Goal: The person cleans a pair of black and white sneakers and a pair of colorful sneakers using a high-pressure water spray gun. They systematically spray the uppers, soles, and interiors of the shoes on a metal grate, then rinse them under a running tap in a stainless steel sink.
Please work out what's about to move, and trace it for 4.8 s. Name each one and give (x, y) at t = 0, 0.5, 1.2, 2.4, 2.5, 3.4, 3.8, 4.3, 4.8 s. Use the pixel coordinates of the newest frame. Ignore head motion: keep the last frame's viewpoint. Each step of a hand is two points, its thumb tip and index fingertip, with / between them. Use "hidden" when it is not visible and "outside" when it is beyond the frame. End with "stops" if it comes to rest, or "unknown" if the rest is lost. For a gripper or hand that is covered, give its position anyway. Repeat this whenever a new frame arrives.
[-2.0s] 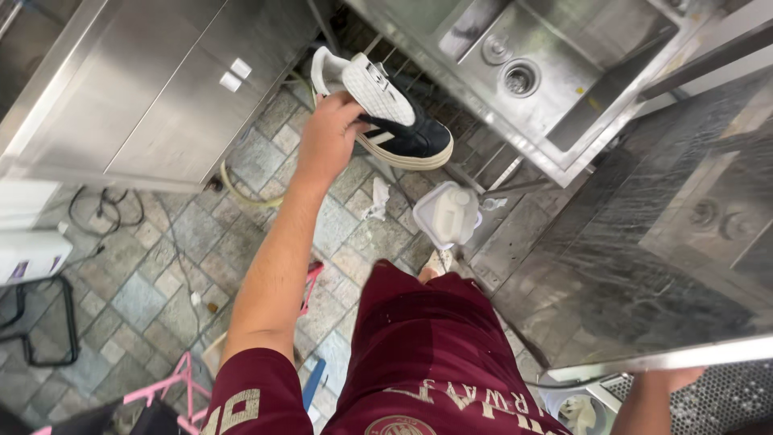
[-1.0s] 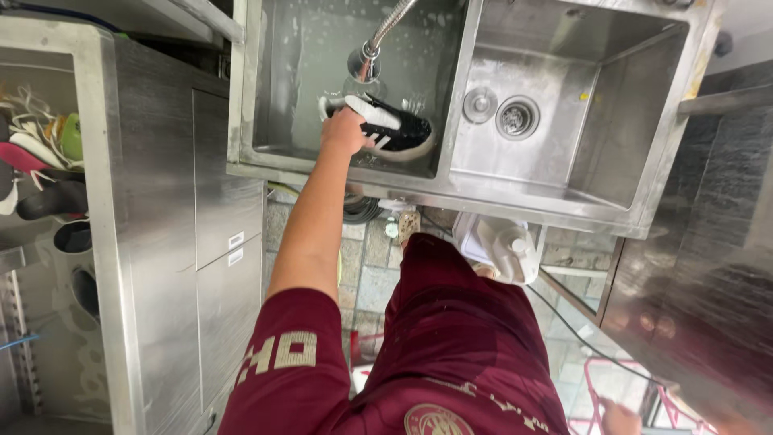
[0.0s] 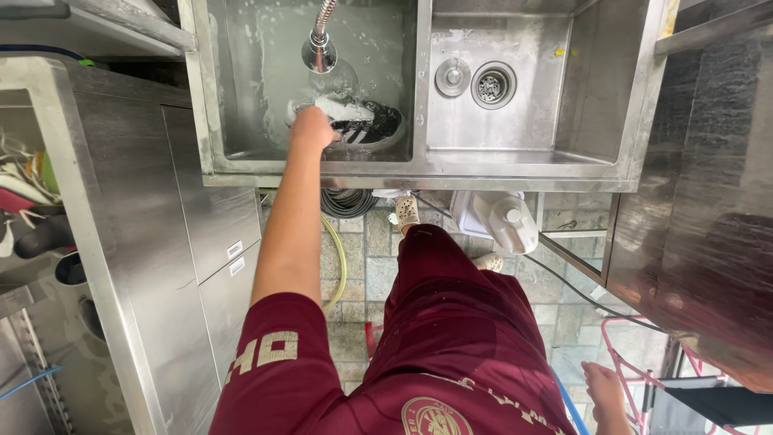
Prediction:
black and white sneaker: (353, 123) (301, 121) stops
black and white sneaker: hidden hidden (607, 107) (486, 107) (488, 107) (482, 84) (471, 82) stops
black spray gun with yellow trigger: hidden hidden (717, 87) outside outside outside outside outside outside
left hand: (334, 135)/(320, 124) (423, 178)/(427, 174) (700, 241)/(709, 219) (480, 121)/(477, 105) (488, 113)/(479, 108) (506, 100)/(491, 87) (493, 97)/(484, 89) stops
right hand: (579, 350)/(582, 355) (581, 352)/(583, 352) (651, 260)/(659, 250) outside/(770, 176) outside/(765, 183) (772, 151)/(746, 172) (734, 178)/(724, 192) (714, 178)/(710, 194) (754, 149)/(725, 155)

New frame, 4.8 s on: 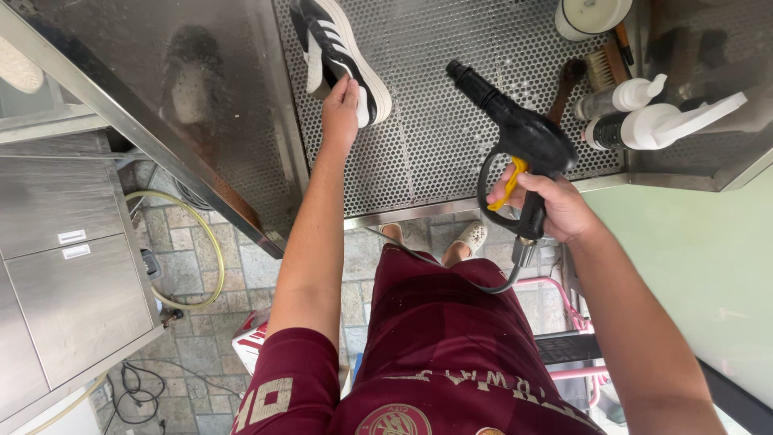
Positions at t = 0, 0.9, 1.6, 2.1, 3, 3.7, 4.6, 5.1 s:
black and white sneaker: (342, 60) (397, 92) (377, 72) (373, 63) (401, 80) (395, 86) (388, 82) (392, 74)
black spray gun with yellow trigger: (529, 139) (581, 159) (579, 151) (547, 174) (561, 178) (548, 175) (522, 154) (559, 165)
left hand: (355, 83)/(352, 74) (400, 115)/(367, 65) (382, 100)/(349, 70) (388, 90)/(344, 67) (400, 92)/(351, 91) (408, 98)/(382, 94) (402, 94)/(381, 95) (409, 95)/(386, 84)
right hand: (524, 175)/(511, 177) (564, 199)/(545, 200) (567, 183)/(550, 194) (529, 205)/(522, 216) (531, 214)/(520, 209) (523, 204)/(521, 207) (503, 184)/(503, 190) (534, 201)/(523, 201)

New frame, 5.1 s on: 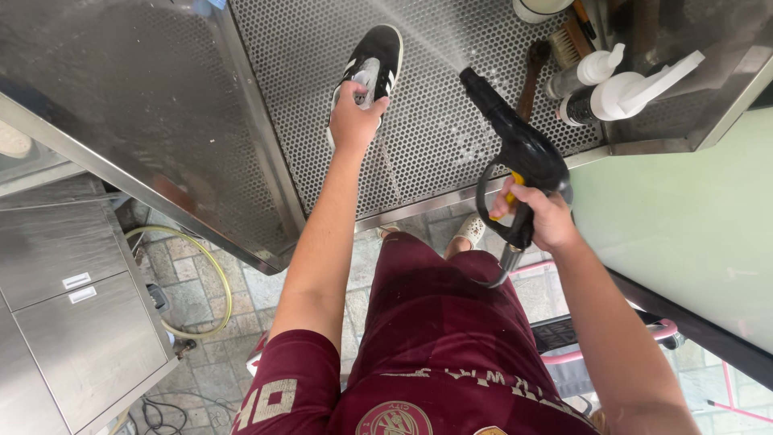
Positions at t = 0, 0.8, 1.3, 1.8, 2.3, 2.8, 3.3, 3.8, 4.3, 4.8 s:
black and white sneaker: (367, 82) (369, 75) (377, 96) (378, 106) (370, 103) (368, 104) (368, 102) (369, 101) (364, 113) (388, 110)
black spray gun with yellow trigger: (527, 150) (576, 130) (531, 161) (441, 165) (428, 155) (430, 155) (429, 155) (434, 154) (480, 182) (534, 193)
left hand: (385, 100)/(362, 93) (386, 126)/(372, 101) (382, 118)/(385, 108) (393, 125)/(402, 92) (406, 108)/(399, 99) (400, 105)/(397, 98) (401, 102)/(398, 95) (399, 101)/(398, 95) (339, 150)/(367, 89) (375, 138)/(368, 84)
right hand: (518, 189)/(507, 190) (584, 151)/(566, 176) (527, 194)/(519, 199) (435, 190)/(447, 205) (425, 181)/(439, 193) (429, 182)/(438, 192) (429, 183)/(439, 193) (431, 182)/(441, 193) (481, 213)/(477, 204) (522, 222)/(521, 216)

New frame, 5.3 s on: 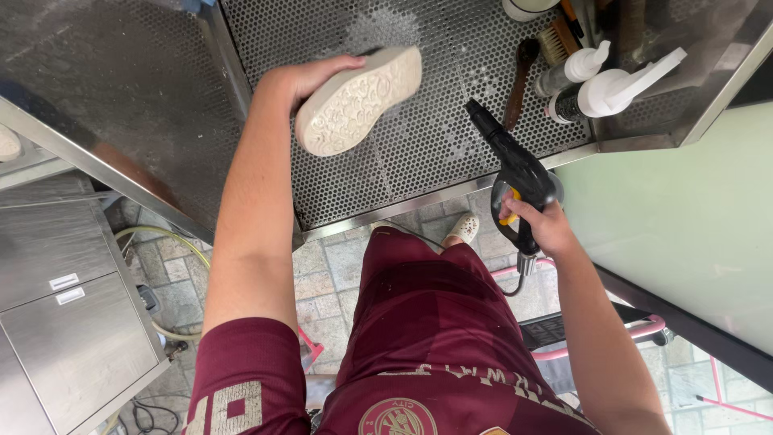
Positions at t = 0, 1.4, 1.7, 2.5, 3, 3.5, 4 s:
black and white sneaker: (358, 100) (363, 82) (365, 81) (363, 71) (355, 52) stops
black spray gun with yellow trigger: (522, 173) (445, 162) (419, 155) (503, 169) (513, 115) (475, 146) (488, 144)
left hand: (362, 63)/(349, 78) (342, 95)/(341, 99) (344, 94)/(342, 97) (360, 103)/(346, 97) (363, 76)/(349, 78) stops
right hand: (509, 201)/(507, 198) (436, 197)/(453, 199) (419, 191)/(436, 198) (490, 195)/(490, 204) (500, 144)/(500, 158) (460, 176)/(464, 187) (473, 173)/(480, 185)

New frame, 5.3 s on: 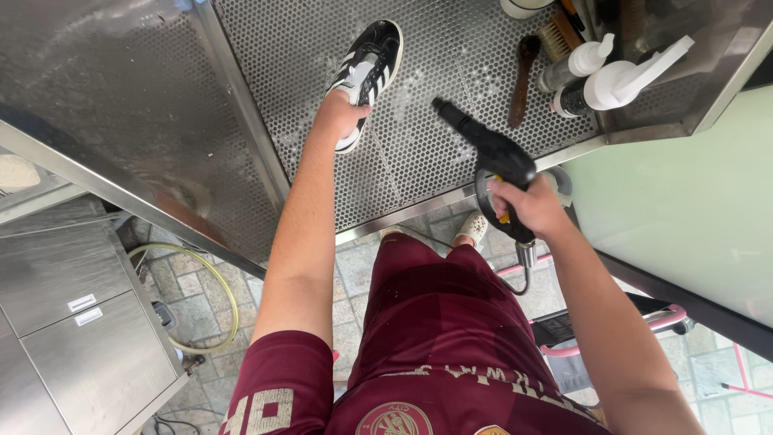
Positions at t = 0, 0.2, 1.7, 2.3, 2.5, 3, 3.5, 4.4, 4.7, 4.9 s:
black and white sneaker: (365, 80) (366, 82) (384, 84) (361, 103) (383, 91) (383, 86) (381, 123) (383, 130) stops
black spray gun with yellow trigger: (500, 157) (505, 146) (516, 199) (507, 199) (516, 200) (494, 135) (466, 120) (461, 128) stops
left hand: (369, 110)/(352, 102) (371, 112)/(354, 101) (344, 100)/(360, 98) (399, 123)/(389, 116) (425, 125)/(423, 100) (390, 94)/(412, 83) (410, 160)/(377, 68) (412, 157)/(416, 99) stops
right hand: (493, 183)/(498, 191) (491, 180)/(495, 186) (506, 223)/(505, 224) (498, 224)/(498, 226) (504, 220)/(504, 223) (484, 167)/(494, 183) (469, 147)/(475, 155) (462, 152)/(474, 158) (469, 155)/(485, 161) (473, 155)/(483, 159)

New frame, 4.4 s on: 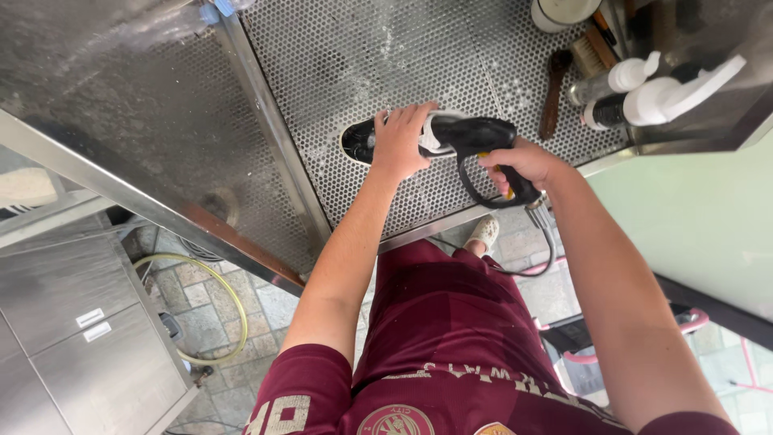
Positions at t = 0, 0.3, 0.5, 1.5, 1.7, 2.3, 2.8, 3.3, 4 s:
black and white sneaker: (399, 137) (398, 138) (401, 139) (419, 135) (417, 136) (411, 122) (410, 160) (382, 259) (169, 226)
black spray gun with yellow trigger: (479, 137) (480, 138) (481, 136) (543, 141) (589, 133) (523, 49) (498, 56) (498, 56) hidden
left hand: (427, 164)/(433, 107) (430, 165)/(434, 108) (430, 162)/(435, 107) (442, 157)/(433, 105) (430, 149)/(399, 107) (381, 103)/(412, 87) (421, 166)/(392, 134) (390, 288)/(386, 235) (172, 240)/(176, 215)
right hand: (479, 161)/(490, 166) (484, 163)/(500, 169) (488, 163)/(499, 168) (547, 177)/(536, 164) (590, 176)/(576, 161) (541, 61)/(538, 64) (485, 155)/(493, 106) (440, 272)/(430, 220) (225, 232)/(228, 206)

